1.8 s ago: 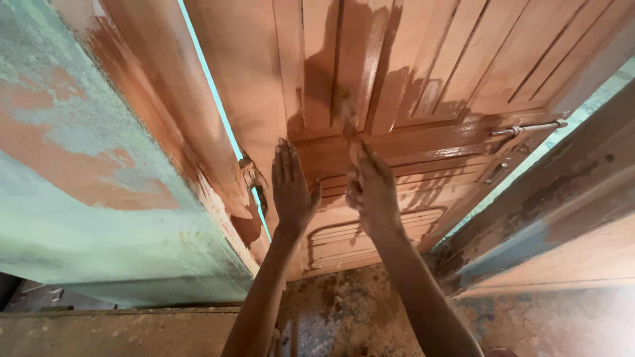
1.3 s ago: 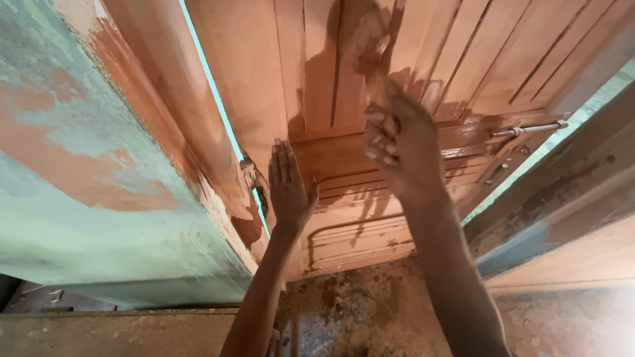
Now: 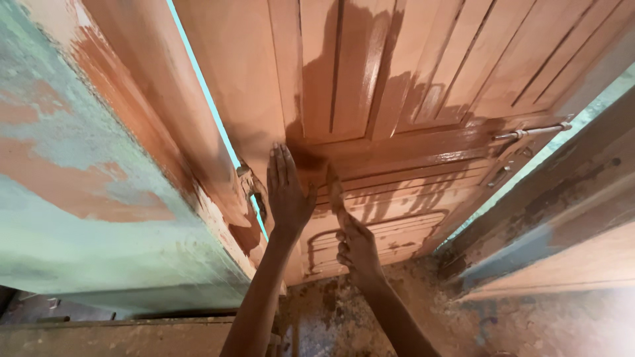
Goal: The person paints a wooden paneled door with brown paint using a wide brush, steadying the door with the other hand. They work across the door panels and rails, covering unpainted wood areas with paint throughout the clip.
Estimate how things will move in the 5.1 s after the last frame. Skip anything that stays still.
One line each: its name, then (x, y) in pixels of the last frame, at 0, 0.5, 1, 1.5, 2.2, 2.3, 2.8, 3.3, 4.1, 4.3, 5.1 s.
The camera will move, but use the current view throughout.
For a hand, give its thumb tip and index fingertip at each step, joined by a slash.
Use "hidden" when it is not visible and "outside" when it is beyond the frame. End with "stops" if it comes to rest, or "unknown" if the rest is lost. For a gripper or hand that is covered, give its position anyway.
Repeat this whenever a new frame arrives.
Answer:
wide wooden-handled paintbrush: (336, 196) (354, 97) (338, 154) (384, 172) (477, 167) (452, 161) (334, 196) (398, 169) (408, 162) (380, 172) (400, 177)
left hand: (314, 178)/(283, 146) (309, 181)/(279, 148) (303, 182)/(272, 154) (316, 197)/(285, 174) (327, 205)/(298, 193) (326, 208)/(298, 195) (313, 219)/(286, 202) (321, 208)/(299, 190) (330, 202)/(302, 185) (335, 203)/(307, 185) (382, 182)/(351, 159)
right hand: (345, 215)/(340, 208) (364, 126)/(358, 105) (350, 191)/(343, 182) (370, 203)/(371, 195) (460, 181)/(465, 173) (435, 187)/(438, 181) (348, 222)/(346, 208) (392, 203)/(393, 195) (406, 206)/(405, 191) (392, 214)/(387, 204) (400, 201)/(398, 192)

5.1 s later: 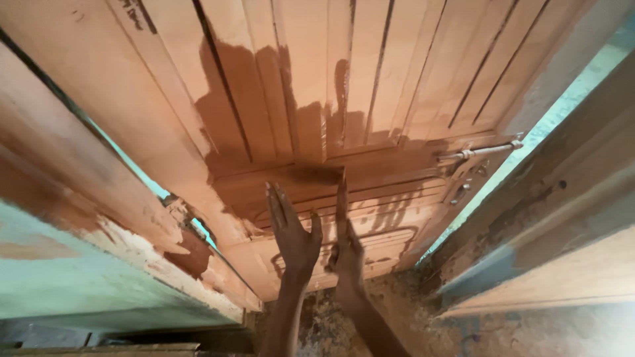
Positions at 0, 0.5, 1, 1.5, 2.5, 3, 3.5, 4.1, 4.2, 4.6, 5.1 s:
wide wooden-handled paintbrush: (342, 200) (353, 84) (340, 177) (336, 118) (336, 192) (363, 92) (337, 167) (334, 166) (330, 199) (328, 112) (317, 204)
left hand: (314, 208)/(280, 186) (312, 233)/(280, 210) (310, 217)/(276, 192) (298, 210)/(261, 189) (302, 210)/(267, 186) (325, 182)/(295, 148) (316, 180)/(289, 144) (306, 182)/(278, 149) (305, 183)/(280, 149) (298, 190)/(266, 163) (290, 221)/(261, 196)
right hand: (339, 226)/(343, 216) (356, 133)/(362, 100) (334, 214)/(339, 204) (318, 156)/(328, 130) (343, 207)/(341, 211) (367, 150)/(366, 135) (344, 197)/(346, 172) (339, 206)/(345, 173) (336, 228)/(338, 197) (334, 169)/(339, 134) (326, 232)/(330, 206)

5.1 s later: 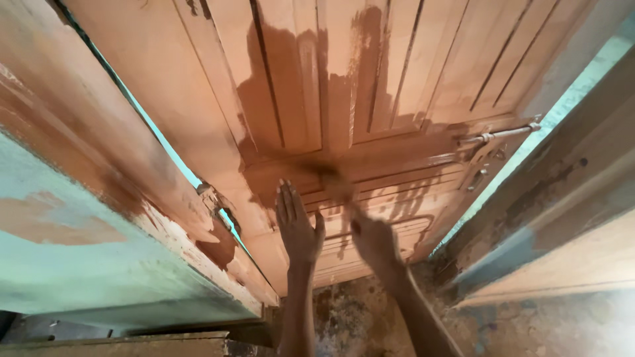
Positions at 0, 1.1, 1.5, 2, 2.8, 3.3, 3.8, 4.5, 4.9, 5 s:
wide wooden-handled paintbrush: (341, 191) (428, 176) (365, 190) (437, 186) (316, 203) (290, 219) (279, 230) (280, 253) (288, 184) (304, 185)
left hand: (317, 207)/(290, 182) (304, 233)/(281, 214) (304, 240)/(281, 220) (351, 233)/(329, 210) (311, 243)/(281, 227) (268, 258)/(238, 237) (261, 251)/(227, 233) (260, 244)/(227, 228) (263, 235)/(232, 217) (265, 231)/(234, 213)
right hand: (351, 218)/(353, 193) (427, 203)/(432, 190) (363, 224)/(366, 208) (434, 203)/(437, 190) (336, 230)/(329, 217) (291, 251)/(290, 232) (272, 246)/(272, 252) (279, 253)/(277, 251) (296, 236)/(300, 211) (304, 234)/(310, 206)

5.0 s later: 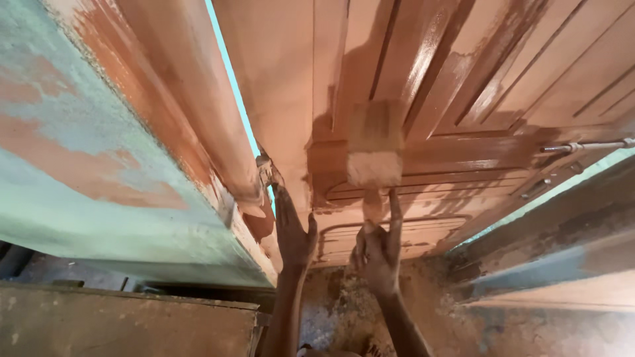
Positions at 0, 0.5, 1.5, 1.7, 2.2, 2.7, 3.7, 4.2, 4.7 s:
wide wooden-handled paintbrush: (374, 174) (399, 176) (498, 186) (397, 172) (472, 174) (361, 172) (419, 131) (391, 153) (446, 82)
left hand: (314, 212)/(284, 189) (333, 198)/(305, 170) (336, 204)/(298, 177) (338, 202)/(304, 174) (338, 200)/(307, 170) (328, 192)/(298, 156) (367, 192)/(346, 145) (381, 175)/(355, 132) (372, 181)/(348, 138)
right hand: (368, 226)/(378, 197) (412, 214)/(406, 205) (461, 209)/(466, 201) (388, 219)/(389, 203) (457, 206)/(450, 197) (372, 215)/(376, 196) (423, 189)/(430, 143) (399, 210)/(401, 169) (454, 140)/(461, 88)

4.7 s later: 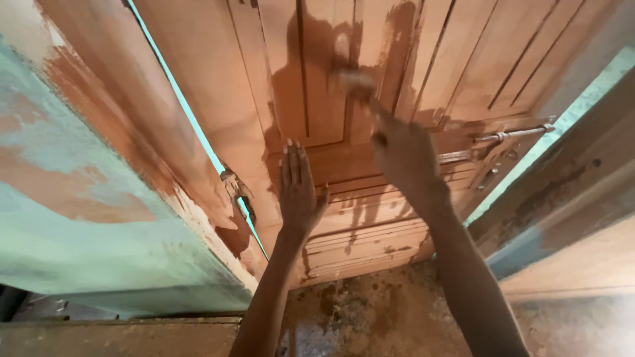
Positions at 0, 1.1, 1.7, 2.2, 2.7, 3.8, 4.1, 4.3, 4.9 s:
wide wooden-handled paintbrush: (361, 89) (315, 162) (322, 164) (324, 115) (346, 71) (322, 119) (312, 175) (310, 113) (308, 188)
left hand: (327, 183)/(298, 146) (292, 187)/(264, 153) (293, 191)/(261, 157) (295, 180)/(261, 148) (297, 184)/(259, 153) (287, 187)/(254, 155) stops
right hand: (378, 136)/(373, 93) (319, 204)/(318, 189) (322, 207)/(323, 192) (345, 157)/(349, 151) (354, 138)/(353, 136) (330, 170)/(322, 159) (322, 200)/(317, 204) (321, 155)/(317, 134) (316, 215)/(314, 199)

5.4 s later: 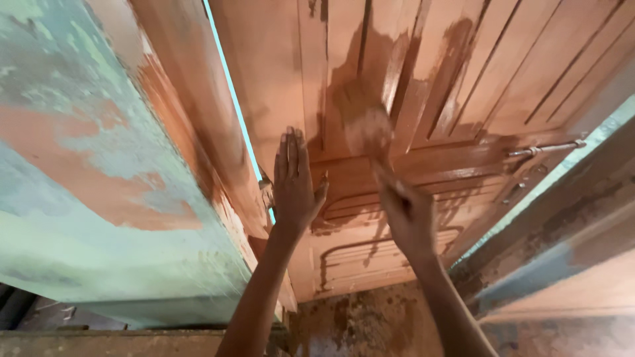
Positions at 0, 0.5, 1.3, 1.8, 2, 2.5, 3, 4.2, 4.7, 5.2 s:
wide wooden-handled paintbrush: (369, 134) (373, 121) (386, 111) (373, 114) (362, 116) (366, 105) (351, 181) (375, 130) (410, 201) (352, 196)
left hand: (325, 176)/(298, 135) (324, 151)/(295, 105) (313, 164)/(287, 118) (318, 155)/(290, 110) (320, 152)/(294, 110) (322, 154)/(295, 111) (321, 161)/(297, 122) (331, 211)/(298, 190) (334, 238)/(301, 217) (348, 232)/(315, 213)
right hand: (382, 183)/(377, 159) (412, 152)/(402, 139) (434, 163)/(430, 128) (399, 165)/(389, 136) (390, 170)/(379, 136) (392, 166)/(384, 137) (378, 208)/(362, 169) (397, 183)/(390, 159) (415, 251)/(422, 232) (371, 225)/(366, 229)

